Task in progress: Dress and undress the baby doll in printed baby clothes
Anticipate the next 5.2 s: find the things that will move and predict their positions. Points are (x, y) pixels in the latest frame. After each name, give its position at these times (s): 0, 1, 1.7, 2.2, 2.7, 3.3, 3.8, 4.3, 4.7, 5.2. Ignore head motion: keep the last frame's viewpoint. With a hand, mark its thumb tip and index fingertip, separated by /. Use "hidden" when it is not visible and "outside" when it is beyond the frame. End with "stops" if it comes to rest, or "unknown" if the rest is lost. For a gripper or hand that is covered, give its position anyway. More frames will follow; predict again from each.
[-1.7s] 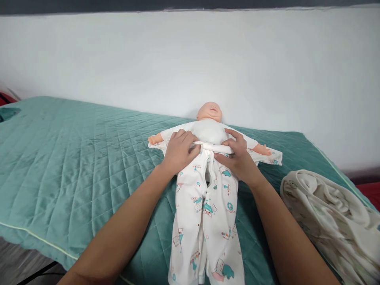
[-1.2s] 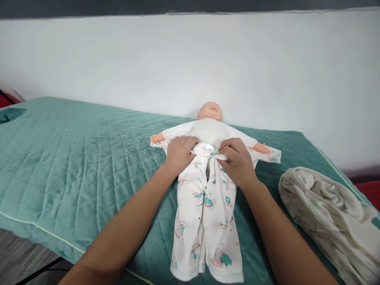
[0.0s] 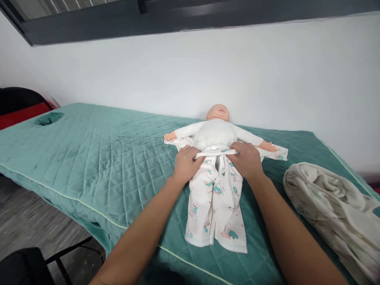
white pants with teal print: (216, 196) (213, 198) (216, 188) (214, 190) (213, 191) (213, 193) (211, 195) (212, 196) (213, 200) (211, 200)
left hand: (200, 154)/(196, 161) (197, 152)/(199, 154) (204, 149)/(203, 154) (202, 158)/(199, 165) (201, 159)/(200, 164) (203, 176)/(192, 186) (201, 171)/(198, 177) (202, 175)/(195, 183) (204, 221)/(198, 196) (189, 211)/(195, 196)
right hand: (229, 152)/(231, 155) (225, 163)/(229, 167) (229, 156)/(234, 156) (229, 168)/(235, 176) (226, 170)/(233, 179) (228, 168)/(232, 173) (221, 213)/(225, 200) (211, 220)/(225, 195) (214, 219)/(227, 197) (221, 220)/(229, 213)

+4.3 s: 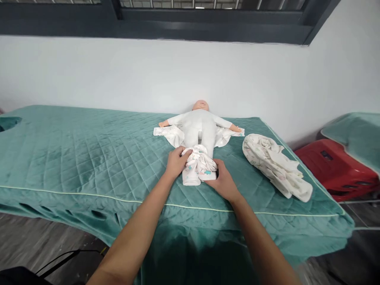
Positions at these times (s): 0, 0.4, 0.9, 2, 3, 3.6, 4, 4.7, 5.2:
baby doll: (199, 124) (199, 124) (199, 124) (199, 124) (199, 124) (199, 124) (199, 124) (200, 126) (160, 116)
white pants with teal print: (199, 165) (200, 168) (199, 170) (190, 179) (211, 163) hidden (165, 170) (169, 182) (169, 182)
left hand: (190, 150)/(186, 158) (196, 180)/(190, 166) (185, 178)/(187, 167) (170, 166)/(173, 156) unknown
right hand: (201, 177)/(208, 161) (202, 176)/(209, 161) (207, 176)/(212, 171) (232, 184)/(224, 167) unknown

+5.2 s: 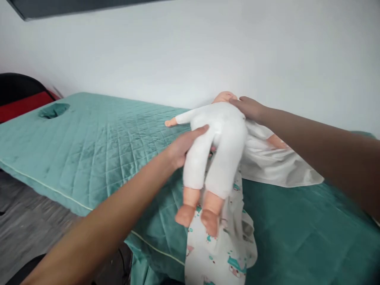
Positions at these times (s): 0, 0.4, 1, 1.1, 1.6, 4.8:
baby doll: (220, 127) (172, 126) (175, 130) stops
white pants with teal print: (223, 241) (223, 241) (215, 238) (223, 249) hidden hidden
white shirt with teal print: (270, 160) (270, 160) (285, 173) (304, 186) hidden hidden
left hand: (211, 124)/(215, 135) (160, 128)/(169, 142) (232, 196)/(218, 187) (249, 211)/(238, 203) outside unknown

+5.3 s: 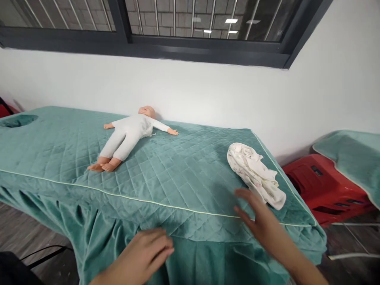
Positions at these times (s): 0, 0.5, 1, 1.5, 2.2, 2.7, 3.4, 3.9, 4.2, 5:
cream baby shirt: (254, 174) (225, 162) (185, 168) (192, 166) (181, 168) (182, 166) (183, 166) (183, 167) (185, 169) (205, 153)
cream pants with faint print: hidden hidden hidden hidden (186, 157) (268, 155) (269, 178) (275, 182) stops
left hand: (168, 254)/(170, 258) (183, 154)/(183, 157) (162, 146)/(174, 145) (167, 149)/(174, 148) (159, 146)/(168, 144) (161, 146)/(173, 144) (162, 147)/(173, 145) (163, 146)/(173, 145) (175, 150)/(175, 147) (175, 124)/(187, 119)
right hand: (237, 207)/(233, 194) (222, 160)/(221, 156) (168, 159)/(166, 146) (172, 163)/(165, 159) (196, 157)/(193, 153) (277, 130)/(273, 128) (242, 168)/(248, 158) (263, 180)/(253, 164) (235, 158)/(233, 144) (221, 124)/(222, 130)

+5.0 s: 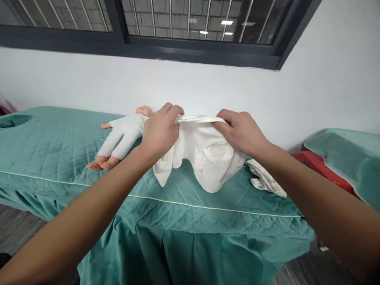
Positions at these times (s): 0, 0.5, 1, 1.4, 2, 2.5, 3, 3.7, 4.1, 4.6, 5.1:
cream baby shirt: (201, 149) (201, 143) (195, 170) (193, 168) (195, 155) (195, 155) (194, 156) (195, 155) (196, 154) (194, 152) (194, 149)
left hand: (173, 122)/(183, 118) (164, 118)/(167, 119) (184, 153)/(188, 149) (184, 151)/(182, 142) (185, 141)/(181, 134) (187, 140)/(181, 135) (186, 140)/(181, 137) (187, 139)/(182, 136) (186, 139)/(183, 136) (182, 137)/(180, 134) (179, 133)/(178, 130)
right hand: (215, 121)/(216, 127) (256, 131)/(245, 121) (205, 155)/(203, 147) (199, 153)/(206, 146) (202, 143)/(209, 136) (202, 142)/(209, 136) (201, 144)/(207, 140) (201, 144)/(207, 140) (202, 143)/(208, 137) (202, 142)/(207, 135) (205, 138)/(208, 131)

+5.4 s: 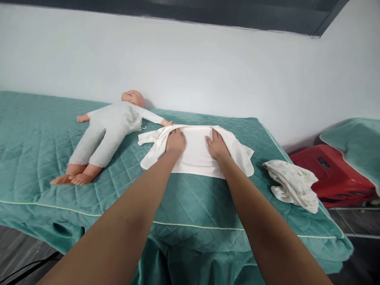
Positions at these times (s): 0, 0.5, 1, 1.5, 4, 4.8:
baby doll: (111, 120) (111, 120) (111, 120) (111, 120) (200, 135) (202, 144)
cream baby shirt: (197, 149) (198, 150) (196, 150) (192, 151) (192, 151) (180, 156)
left hand: (182, 132)/(179, 128) (187, 140)/(179, 132) (188, 148)/(181, 140) (144, 146)/(142, 138) (186, 129)/(189, 135) (169, 130)/(169, 132)
right hand: (208, 136)/(213, 128) (207, 138)/(214, 133) (203, 148)/(211, 141) (203, 175)/(208, 163) unknown

